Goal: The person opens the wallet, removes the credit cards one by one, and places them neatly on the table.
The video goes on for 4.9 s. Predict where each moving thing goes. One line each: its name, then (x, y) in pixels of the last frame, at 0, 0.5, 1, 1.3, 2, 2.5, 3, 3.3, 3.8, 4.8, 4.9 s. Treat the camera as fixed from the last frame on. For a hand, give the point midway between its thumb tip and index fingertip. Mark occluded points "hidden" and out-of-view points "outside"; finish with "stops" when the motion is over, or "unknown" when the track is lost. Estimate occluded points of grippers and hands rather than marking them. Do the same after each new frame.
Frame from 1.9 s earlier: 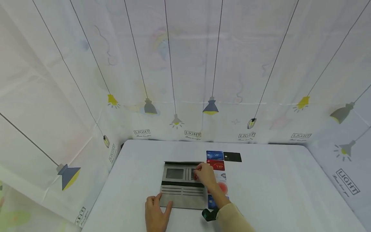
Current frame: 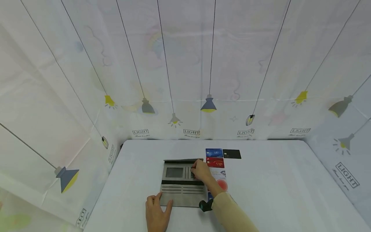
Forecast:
black VIP card: (193, 173) (193, 174) (194, 173) (194, 173) (195, 172) (196, 172) (198, 173) (199, 172) (203, 170) (222, 161) (225, 161)
right hand: (196, 167) (198, 169) (199, 167) (200, 167) (200, 170) (202, 169) (207, 170) (209, 169) (214, 165) (234, 160) (237, 160)

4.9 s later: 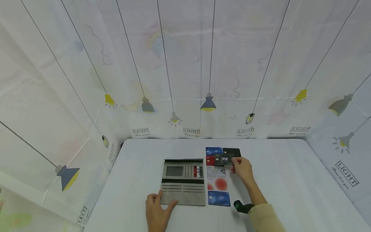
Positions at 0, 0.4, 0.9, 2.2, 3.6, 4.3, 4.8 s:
black VIP card: (224, 160) (234, 160) stops
right hand: (236, 159) (246, 160) (247, 163) (245, 164) (236, 160) (221, 161) (209, 163)

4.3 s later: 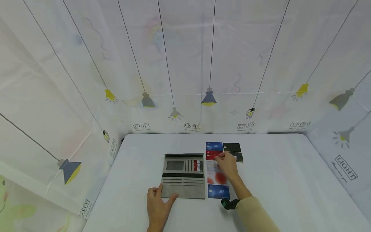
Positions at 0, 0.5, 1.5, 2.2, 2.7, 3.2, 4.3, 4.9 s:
right hand: (221, 156) (209, 158) (201, 164) (200, 165) (201, 164) stops

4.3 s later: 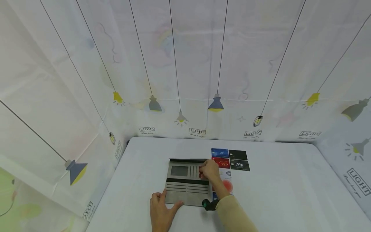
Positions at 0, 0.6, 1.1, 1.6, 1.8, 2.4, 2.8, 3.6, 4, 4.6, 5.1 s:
red VIP card: (201, 172) (201, 172) (202, 172) (203, 171) (203, 171) (204, 171) (206, 171) (207, 171) (212, 170) (226, 170) (240, 171)
right hand: (205, 167) (206, 167) (208, 165) (211, 167) (209, 167) (210, 168) (215, 169) (217, 168) (225, 166) (239, 167) (253, 171)

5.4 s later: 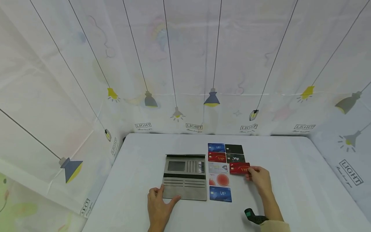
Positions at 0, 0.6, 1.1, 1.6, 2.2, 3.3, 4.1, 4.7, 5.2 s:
right hand: (253, 167) (251, 169) (249, 169) (249, 169) (249, 167) (226, 157) (210, 156) (205, 159) (204, 160)

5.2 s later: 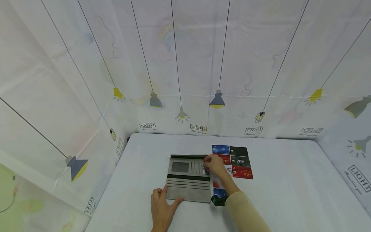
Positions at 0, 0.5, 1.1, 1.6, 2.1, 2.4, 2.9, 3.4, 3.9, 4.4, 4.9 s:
white card: (205, 168) (205, 168) (205, 169) (205, 169) (205, 168) (206, 168) (206, 168) (208, 168) (210, 168) (212, 168) (213, 168)
right hand: (208, 162) (208, 162) (209, 162) (211, 162) (210, 162) (209, 165) (210, 164) (215, 163) (217, 163) (221, 164) (223, 165)

